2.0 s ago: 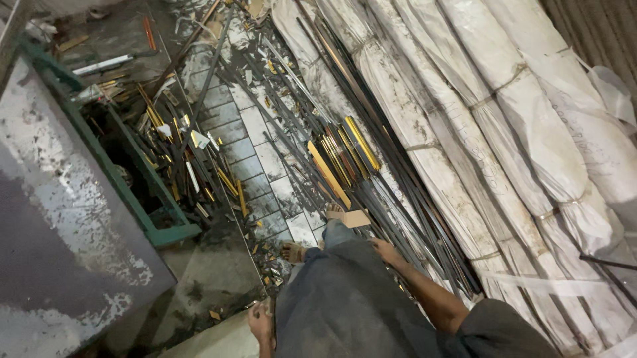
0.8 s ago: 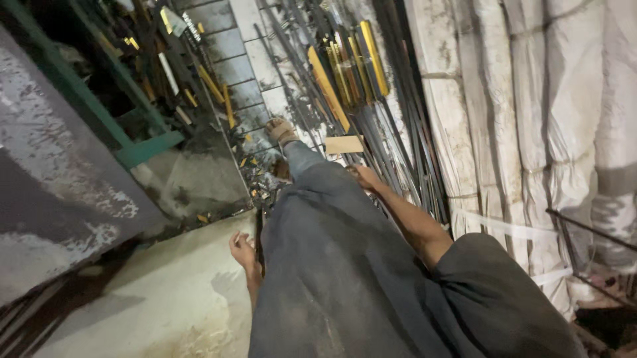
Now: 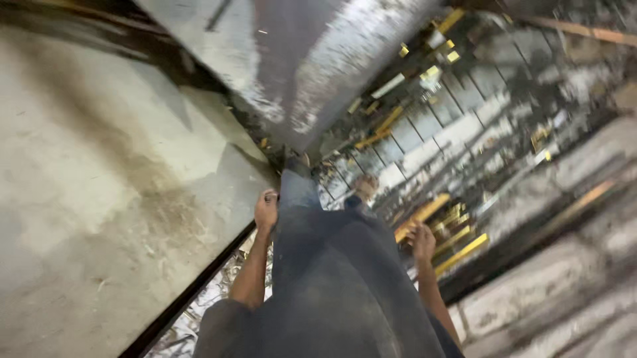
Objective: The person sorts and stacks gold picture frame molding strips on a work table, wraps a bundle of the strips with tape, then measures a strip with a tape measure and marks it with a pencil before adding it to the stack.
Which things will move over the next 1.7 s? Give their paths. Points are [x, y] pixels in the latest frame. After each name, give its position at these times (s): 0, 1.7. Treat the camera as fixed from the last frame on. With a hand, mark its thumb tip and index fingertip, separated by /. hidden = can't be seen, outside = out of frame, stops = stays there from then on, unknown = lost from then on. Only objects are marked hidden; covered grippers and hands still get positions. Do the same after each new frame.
left hand: [275, 190]/[273, 185] outside
right hand: [422, 217]/[414, 213] [264, 201]/[258, 190]

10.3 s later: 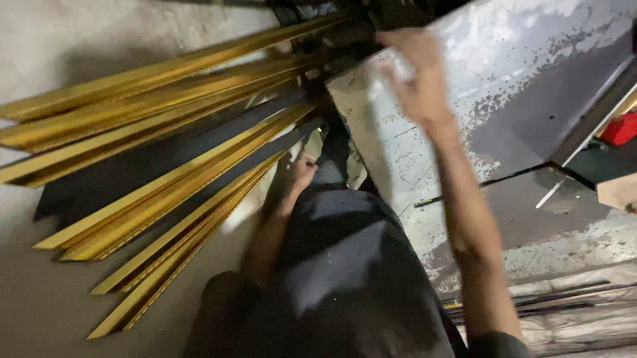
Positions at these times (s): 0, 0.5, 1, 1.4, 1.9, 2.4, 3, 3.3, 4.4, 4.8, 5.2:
long gold molding strip: [187, 249] [187, 249] [187, 249] [187, 249] [187, 249] [235, 233] [363, 288] outside [452, 257] [473, 258] [505, 250]
left hand: [324, 155]/[317, 147] [321, 139]/[302, 124] [308, 145]/[279, 134] [287, 139]/[258, 144] [273, 118]/[252, 117] [277, 132]/[277, 129] [363, 169]/[358, 167] [398, 260]/[395, 248] [412, 113]/[415, 99] [500, 126]/[525, 111] [529, 129]/[569, 120]
right hand: [383, 66]/[384, 43] [342, 144]/[339, 130] [453, 213]/[446, 202] [442, 265]/[436, 255] [448, 260]/[443, 251] [445, 253]/[441, 244] [439, 253]/[438, 244] [415, 265]/[423, 256] [416, 282]/[431, 279] [435, 270]/[450, 266] [426, 266]/[442, 261]

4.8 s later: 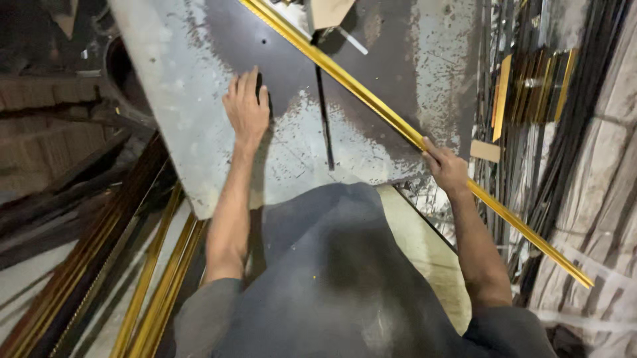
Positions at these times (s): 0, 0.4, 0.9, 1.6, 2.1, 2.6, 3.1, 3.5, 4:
red tape measure: outside outside outside outside outside outside outside [336, 157] [353, 168]
long gold molding strip: [403, 129] [389, 112] [386, 114] [386, 110] [427, 143] [345, 136] [340, 143] [336, 136] [336, 136]
short gold molding piece: hidden hidden hidden hidden [250, 69] [203, 29] outside [293, 133] [224, 114]
left hand: [266, 85]/[255, 63] [282, 51]/[277, 16] [282, 54]/[277, 16] [275, 45]/[275, 14] [266, 99]/[271, 89] [217, 22]/[214, 7] outside [315, 148]/[310, 147] [227, 97]/[230, 98]
right hand: [423, 155]/[425, 139] [421, 158]/[421, 142] [420, 159]/[420, 141] [419, 150]/[421, 132] [421, 151]/[424, 135] [336, 142]/[330, 122] [370, 154]/[382, 134] [320, 160]/[326, 138] [339, 168]/[344, 152]

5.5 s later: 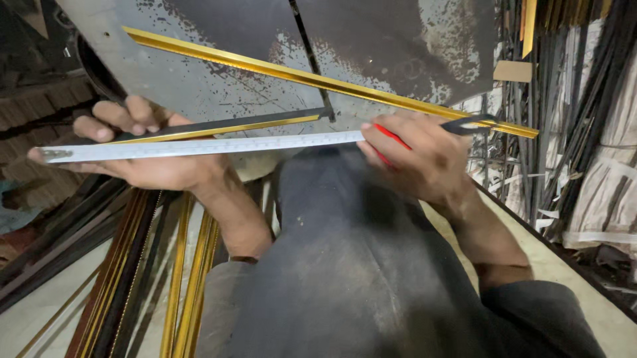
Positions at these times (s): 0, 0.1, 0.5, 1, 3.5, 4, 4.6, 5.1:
red tape measure: [390, 142] [394, 145] [399, 143] [398, 146] [395, 23] [386, 1] [298, 88] [312, 131]
long gold molding strip: [333, 85] [333, 85] [333, 85] [333, 85] [333, 85] [333, 85] [318, 66] [339, 103]
short gold molding piece: [204, 129] [204, 132] [209, 142] [160, 104] outside outside [243, 8] [243, 8]
left hand: [70, 164]/[115, 140] [62, 163]/[102, 146] [65, 173]/[106, 152] [113, 121]/[119, 96] outside unknown
right hand: [365, 140]/[366, 130] [369, 143]/[369, 132] [372, 145]/[371, 130] [372, 132]/[378, 121] [381, 23]/[382, 10] [372, 1]/outside [298, 96]/[287, 70] [307, 140]/[296, 120]

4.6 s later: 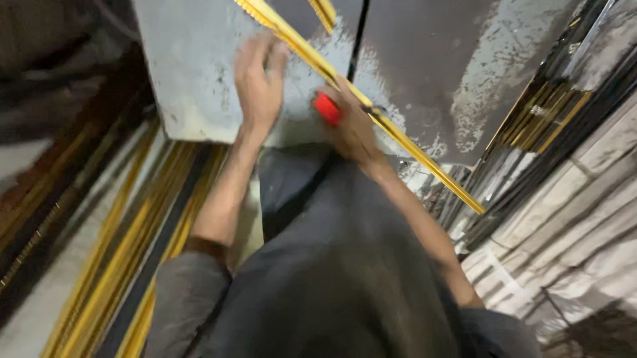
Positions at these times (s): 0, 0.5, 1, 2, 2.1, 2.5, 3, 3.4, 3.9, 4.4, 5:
red tape measure: [327, 108] [314, 146] [344, 152] [347, 146] [345, 146] [356, 138] [352, 149] [362, 147] [353, 146] stops
long gold molding strip: [348, 92] [354, 139] stops
left hand: [285, 46]/[275, 31] [175, 105]/[157, 89] [155, 114]/[148, 107] [261, 149]/[262, 137] [261, 148]/[263, 138] [263, 149]/[264, 131] [262, 151]/[263, 132] [262, 151]/[262, 132] [262, 152]/[262, 134] [245, 149]/[225, 132] [244, 149]/[227, 131]
right hand: [322, 114]/[326, 87] [304, 151]/[304, 129] [337, 156]/[338, 150] [338, 150]/[340, 145] [336, 150]/[337, 145] [346, 141]/[348, 137] [344, 153]/[347, 150] [354, 152]/[355, 148] [343, 152]/[344, 147] stops

